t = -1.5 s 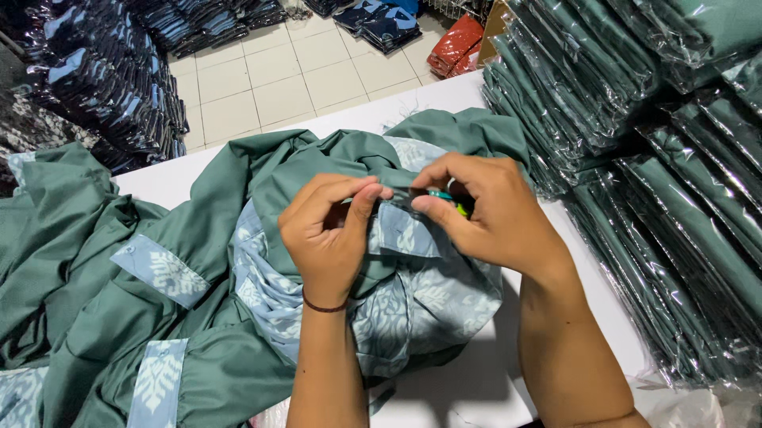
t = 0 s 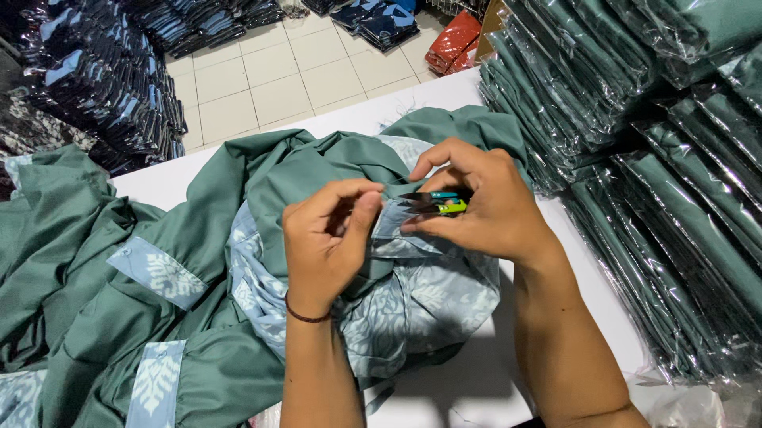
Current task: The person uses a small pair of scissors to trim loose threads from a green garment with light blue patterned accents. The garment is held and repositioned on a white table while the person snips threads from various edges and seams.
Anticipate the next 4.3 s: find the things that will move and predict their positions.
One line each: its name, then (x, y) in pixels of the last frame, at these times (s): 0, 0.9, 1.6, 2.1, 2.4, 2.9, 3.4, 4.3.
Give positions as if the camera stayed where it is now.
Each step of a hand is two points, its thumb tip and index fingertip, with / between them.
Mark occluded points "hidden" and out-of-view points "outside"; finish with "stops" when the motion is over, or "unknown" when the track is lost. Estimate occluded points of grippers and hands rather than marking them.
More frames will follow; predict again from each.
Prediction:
small green-handled thread snips: (433, 203) (429, 203) (430, 195) (420, 197) (434, 193) (665, 206) (734, 240) (592, 229)
green garment with light blue patterned trim: (269, 238) (272, 240) (275, 238) (278, 240) (277, 240) (309, 216) (335, 214) (336, 223)
left hand: (378, 194)/(380, 195) (383, 188)/(386, 196) (382, 185)/(384, 187) (380, 187)/(384, 168) (383, 194)/(369, 154) (398, 194)/(397, 167) (429, 194)/(425, 172) (470, 210)/(482, 198)
right hand: (402, 225)/(411, 181) (408, 205)/(403, 200) (384, 216)/(396, 181) (406, 178)/(394, 179) (425, 178)/(411, 180) (666, 213)/(630, 195) (737, 236)/(726, 214) (523, 245)/(538, 209)

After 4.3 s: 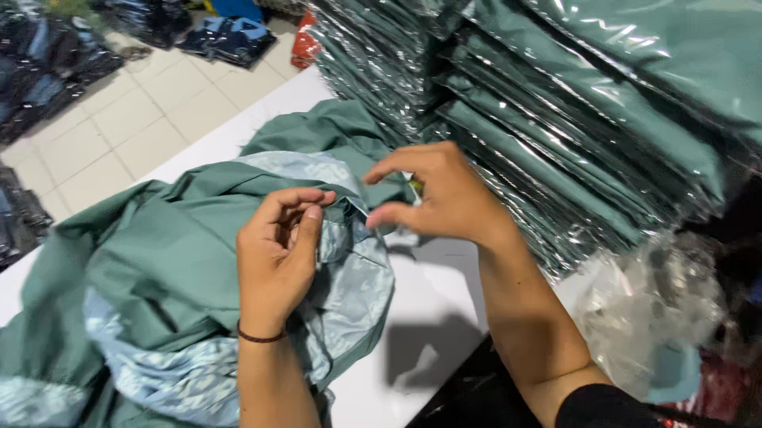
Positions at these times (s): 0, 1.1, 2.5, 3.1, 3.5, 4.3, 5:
small green-handled thread snips: (414, 185) (269, 159) hidden (249, 201) (257, 185) (244, 174) (255, 204)
green garment with light blue patterned trim: (167, 273) (72, 314) (72, 315) (79, 316) (86, 314) stops
left hand: (313, 206)/(319, 192) (167, 213)/(176, 211) (175, 221)/(192, 218) (165, 219)/(181, 218) (211, 221)/(206, 220) (197, 217)/(210, 218) (199, 211)/(211, 215)
right hand: (364, 221)/(367, 184) (239, 177)/(238, 183) (201, 246)/(196, 228) (226, 262)/(198, 189) (235, 203)/(231, 198) (226, 199)/(215, 169) (228, 225)/(232, 225)

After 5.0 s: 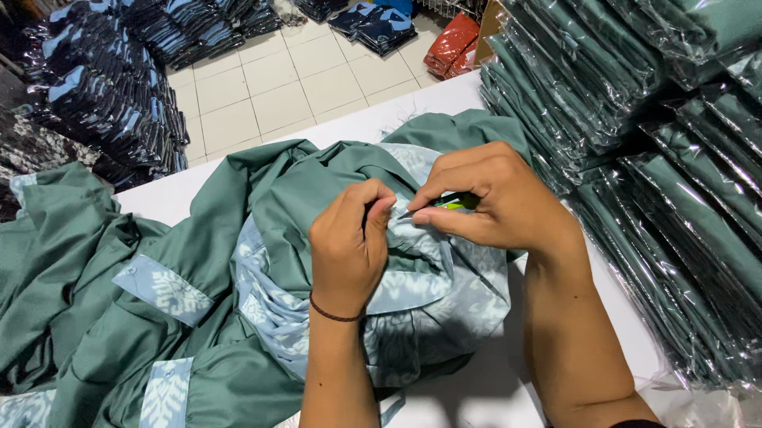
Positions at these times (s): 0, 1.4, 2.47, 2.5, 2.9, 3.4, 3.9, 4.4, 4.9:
small green-handled thread snips: (443, 203) (509, 162) (603, 241) (585, 240) (427, 203) (462, 169) (441, 185) (596, 190) (636, 181)
green garment with light blue patterned trim: (279, 247) (294, 241) (315, 253) (311, 258) (259, 258) (269, 244) (265, 244) (282, 244) (370, 224)
left hand: (389, 193)/(392, 198) (448, 239)/(418, 170) (447, 245)/(445, 242) (442, 242)/(440, 242) (362, 202)/(346, 212) (350, 190)/(363, 191) (349, 195)/(354, 199) (379, 213)/(388, 197) (516, 254)/(535, 232)
right hand: (411, 215)/(414, 215) (494, 142)/(486, 155) (558, 225)/(555, 223) (536, 226)/(533, 221) (380, 233)/(385, 190) (410, 172)/(409, 169) (427, 184)/(417, 182) (591, 198)/(587, 177) (575, 182)/(604, 160)

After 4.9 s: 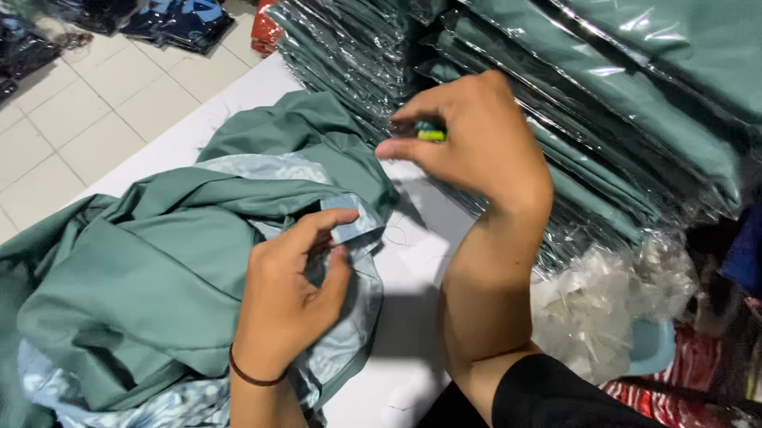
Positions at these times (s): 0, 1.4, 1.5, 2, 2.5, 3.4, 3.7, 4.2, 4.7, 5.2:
small green-handled thread snips: (426, 132) (221, 207) (209, 220) (146, 276) (153, 269) (213, 222) (225, 214) (237, 211) (235, 220) (251, 142)
green garment with light blue patterned trim: (137, 297) outside outside outside outside outside outside (3, 377) (12, 365) (9, 368)
left hand: (341, 249)/(350, 220) (112, 261)/(160, 287) (106, 266)/(151, 289) (105, 272)/(157, 280) (112, 265)/(159, 269) (98, 262)/(139, 307) (163, 264)/(174, 268) (150, 262)/(189, 255) (195, 264)/(203, 267) (179, 259)/(204, 277)
right hand: (374, 152)/(394, 119) (203, 227)/(172, 208) (188, 235)/(162, 216) (117, 307)/(117, 262) (119, 296)/(134, 264) (174, 244)/(162, 230) (187, 235)/(165, 217) (222, 234)/(189, 216) (223, 245)/(165, 229) (213, 152)/(191, 129)

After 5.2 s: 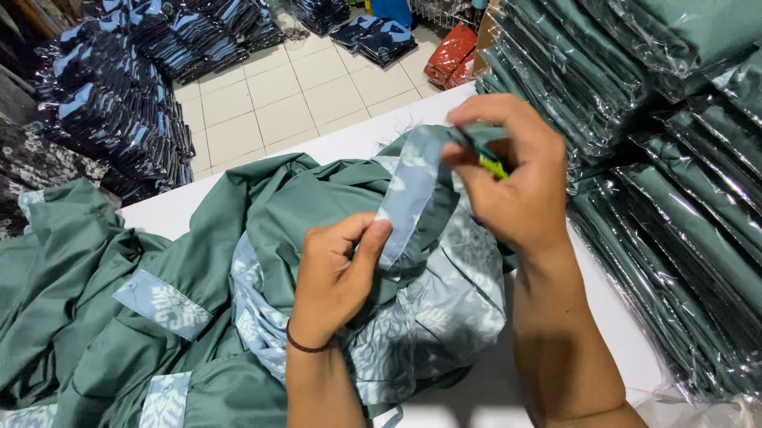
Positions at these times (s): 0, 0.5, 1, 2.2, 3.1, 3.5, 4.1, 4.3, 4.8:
small green-handled thread snips: (482, 156) (443, 214) (437, 217) (438, 225) (437, 211) (421, 221) (432, 219) (477, 200) (487, 208)
left hand: (385, 225)/(389, 245) (370, 221)/(378, 241) (376, 238)/(344, 212) (361, 220)/(370, 222) (371, 221)/(375, 228) (370, 220)/(372, 227) (376, 220)/(378, 226) (378, 217)/(381, 223) (408, 215)/(408, 218)
right hand: (446, 154)/(446, 133) (414, 236)/(391, 189) (399, 223)/(392, 214) (403, 241)/(404, 234) (402, 232)/(403, 209) (400, 234)/(399, 213) (411, 236)/(406, 215) (407, 245)/(418, 205) (431, 218)/(444, 214)

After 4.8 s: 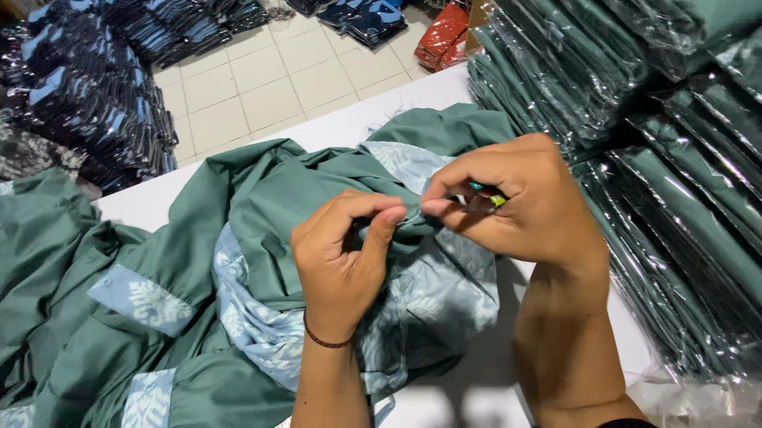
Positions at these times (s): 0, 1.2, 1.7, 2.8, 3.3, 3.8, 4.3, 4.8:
small green-handled thread snips: (479, 196) (416, 214) (460, 199) (456, 193) (467, 185) (451, 176) (445, 178) (433, 195)
green garment with light blue patterned trim: (260, 244) (249, 251) (225, 268) (239, 257) stops
left hand: (396, 206)/(396, 209) (351, 221)/(350, 194) (326, 224)/(342, 222) (395, 230)/(358, 183) (378, 214)/(387, 209) (367, 214)/(367, 207) (383, 217)/(383, 206) (359, 219)/(369, 214)
right hand: (420, 209)/(434, 204) (416, 216)/(383, 215) (406, 205)/(405, 201) (405, 185)/(437, 186) (403, 205)/(401, 155) (409, 179)/(411, 189) (399, 181)/(418, 203) (385, 204)/(397, 210)

